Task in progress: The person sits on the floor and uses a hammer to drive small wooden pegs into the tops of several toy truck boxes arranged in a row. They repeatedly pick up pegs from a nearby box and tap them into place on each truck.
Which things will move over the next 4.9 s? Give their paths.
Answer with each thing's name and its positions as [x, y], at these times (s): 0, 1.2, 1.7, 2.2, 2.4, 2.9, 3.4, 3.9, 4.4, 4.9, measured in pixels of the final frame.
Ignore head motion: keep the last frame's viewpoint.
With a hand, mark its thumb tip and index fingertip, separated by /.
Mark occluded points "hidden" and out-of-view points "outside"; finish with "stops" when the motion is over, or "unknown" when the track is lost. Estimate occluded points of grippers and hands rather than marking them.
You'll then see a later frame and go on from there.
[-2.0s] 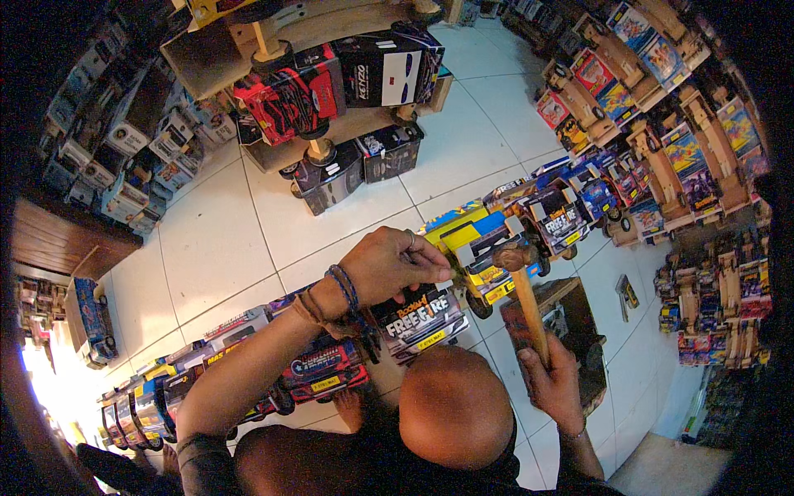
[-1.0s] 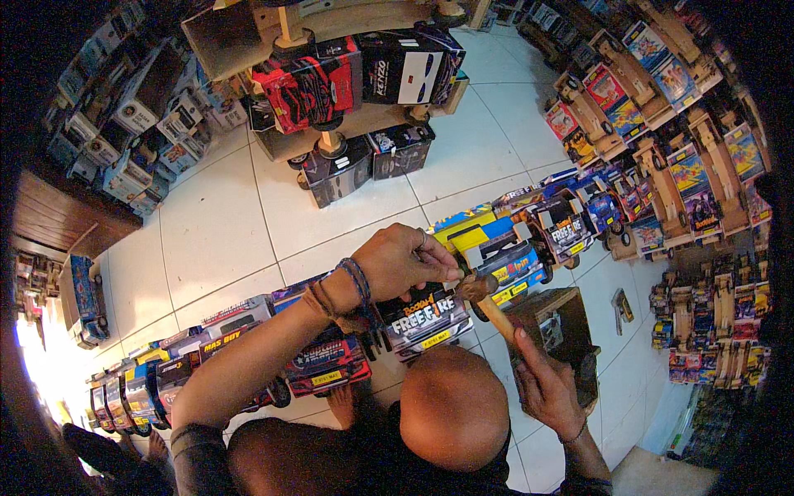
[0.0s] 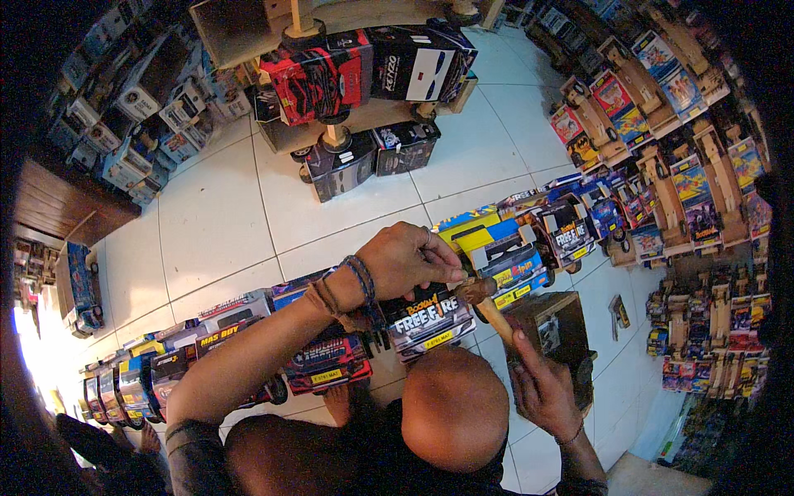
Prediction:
wooden-handled hammer: [502, 326] [513, 326] [572, 318] [514, 318] [507, 301] [493, 292] [562, 305] [618, 359] [595, 396] [582, 398]
left hand: [462, 277]/[451, 272] [461, 275]/[448, 272] [455, 273]/[448, 269] [457, 270]/[449, 264] [459, 271]/[451, 264] [460, 270]/[451, 264] [456, 252]/[448, 248] [560, 236]/[546, 221] [547, 399]/[547, 396] [533, 388]/[537, 385]
right hand: [520, 372]/[519, 333] [526, 364]/[528, 328] [553, 357]/[575, 325] [494, 356]/[502, 333] [478, 341]/[484, 325] [468, 332]/[477, 318] [534, 338]/[547, 314] [592, 364]/[594, 348] [585, 409]/[590, 402] [571, 412]/[581, 403]

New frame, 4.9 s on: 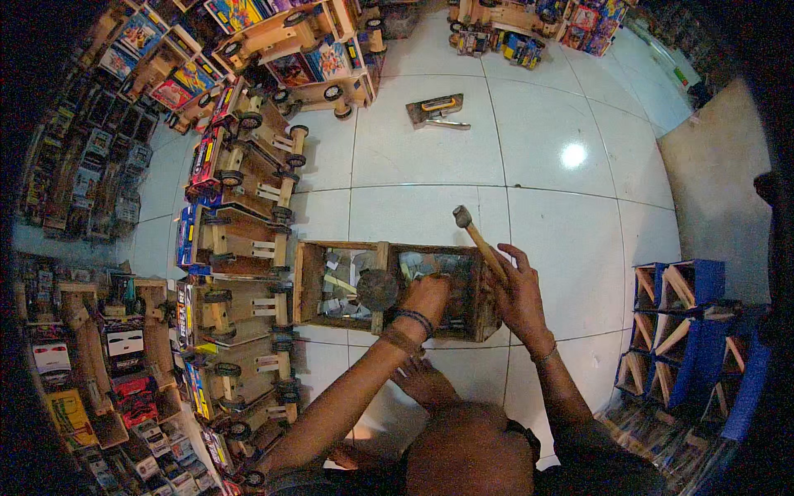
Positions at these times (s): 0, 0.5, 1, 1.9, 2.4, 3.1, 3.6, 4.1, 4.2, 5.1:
wooden-handled hammer: [485, 249] [473, 244] [187, 380] [217, 402] [230, 396] [228, 393] [233, 407] [243, 411] [237, 409] [204, 389]
small peg with silver tab: hidden [416, 309] [201, 448] [220, 447] stops
left hand: [443, 298]/[447, 288] [397, 326]/[408, 311] [207, 450]/[169, 451] [215, 449]/[217, 440] stops
right hand: [493, 277]/[493, 254] [438, 303]/[431, 293] [215, 439]/[214, 427] [239, 426]/[233, 414] [251, 421]/[246, 411] [251, 418]/[238, 399] [255, 418]/[220, 406] [269, 414]/[227, 416] [267, 414]/[221, 417] [223, 414]/[194, 375]

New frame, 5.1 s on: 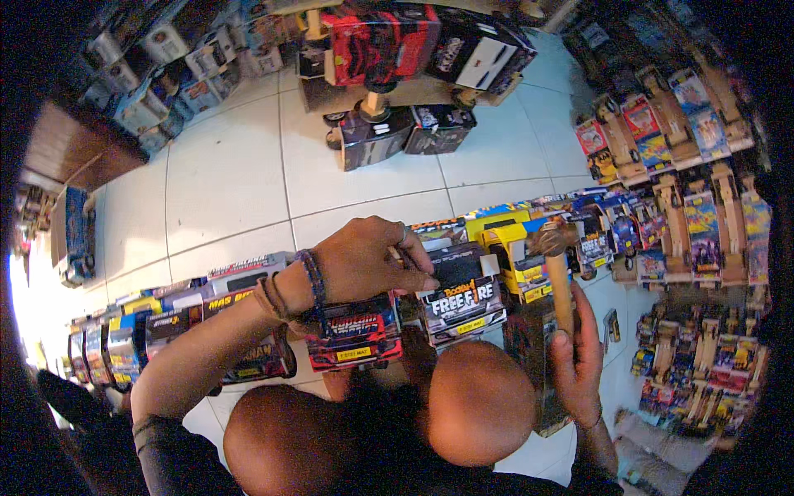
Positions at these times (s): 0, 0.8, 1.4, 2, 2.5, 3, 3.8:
wooden-handled hammer: [562, 295] [584, 427] [613, 440] [555, 456] [564, 440] [627, 387] [586, 297]
small peg with silver tab: hidden hidden hidden hidden [563, 409] [588, 412] [337, 290]
left hand: [429, 285]/[419, 271] [532, 284]/[530, 264] [540, 378]/[541, 368] [516, 378]/[520, 375] [564, 409]/[563, 411] [584, 411]/[587, 401] [341, 302]/[342, 280]
right hand: [558, 334]/[579, 286] outside outside [538, 464]/[559, 458] [547, 448]/[550, 439] [593, 418]/[599, 404] [552, 367]/[606, 299]

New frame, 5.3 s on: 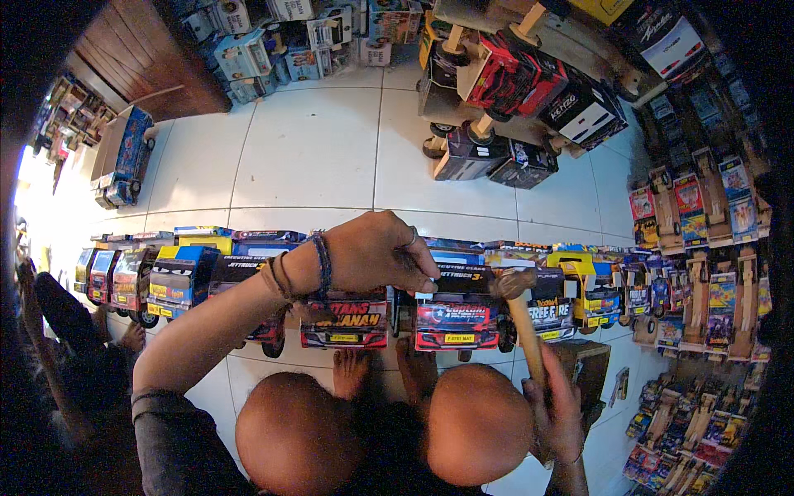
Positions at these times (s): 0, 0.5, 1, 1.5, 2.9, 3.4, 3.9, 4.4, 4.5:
wooden-handled hammer: [527, 337] [513, 338] [505, 338] [494, 340] [558, 334] [630, 411] [550, 445] [525, 450] [531, 449]
left hand: [427, 292]/[428, 278] [431, 291]/[429, 276] [434, 291]/[429, 279] [432, 289]/[430, 276] [428, 299]/[426, 286] [495, 280]/[491, 256] [596, 388]/[602, 379] [546, 362]/[544, 362] [547, 363]/[546, 363]
right hand: [522, 386]/[540, 343] [522, 389]/[530, 342] [520, 389]/[522, 343] [518, 392]/[520, 348] [546, 381]/[577, 337] [618, 397]/[614, 385] [542, 448]/[549, 443] [525, 448]/[528, 443] [529, 448]/[528, 451]

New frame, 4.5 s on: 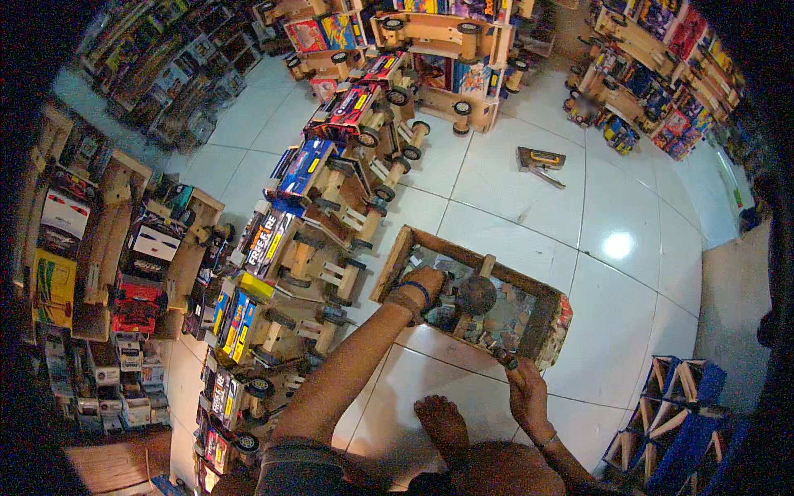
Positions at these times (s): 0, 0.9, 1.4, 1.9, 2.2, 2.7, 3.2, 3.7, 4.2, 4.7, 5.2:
wooden-handled hammer: [514, 370] [526, 363] [297, 377] [156, 411] [162, 413] [172, 407] [196, 380] [208, 375] [226, 371] [234, 372] [244, 372]
small peg with silver tab: hidden [419, 290] [228, 381] [155, 413] [165, 424] [174, 424] [193, 411] [218, 413] [222, 413] stops
left hand: [434, 288]/[438, 287] [411, 292]/[418, 272] [218, 390]/[231, 358] [146, 418]/[150, 401] [157, 430]/[159, 416] [161, 428]/[165, 413] [186, 415]/[192, 401] [211, 412]/[220, 402] [213, 410]/[224, 401] stops
right hand: [508, 372]/[513, 373] [518, 364]/[513, 347] [271, 401]/[268, 387] [160, 419]/[174, 421] [170, 428]/[180, 429] [176, 421]/[188, 425] [201, 397]/[205, 387] [215, 406]/[221, 374] [235, 403]/[238, 371] [241, 402]/[244, 372] [253, 402]/[253, 372]

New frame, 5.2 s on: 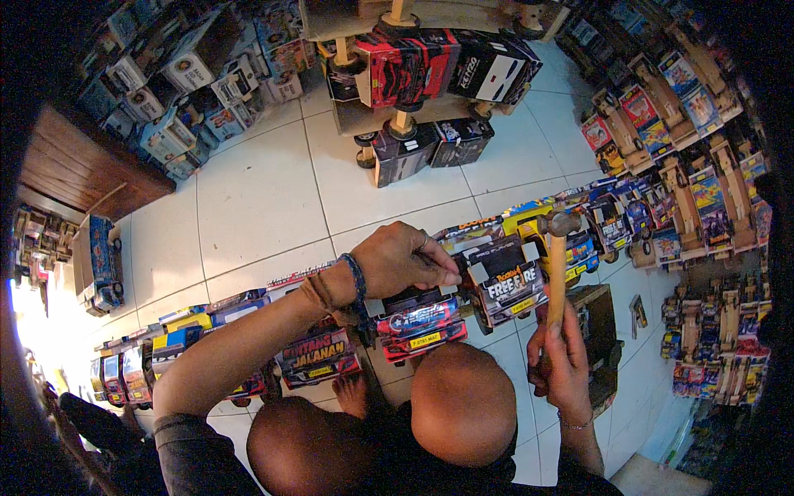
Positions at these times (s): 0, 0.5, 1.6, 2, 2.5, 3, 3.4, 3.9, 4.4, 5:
wooden-handled hammer: [557, 291] [542, 305] [504, 311] stops
right hand: [554, 323]/[548, 294] [545, 347]/[547, 311] [530, 353]/[525, 313] [528, 353]/[525, 313] [531, 355]/[520, 318] [520, 351]/[518, 310] [522, 351]/[523, 310] [523, 350]/[524, 310] [525, 353]/[523, 312] [527, 357]/[519, 320]

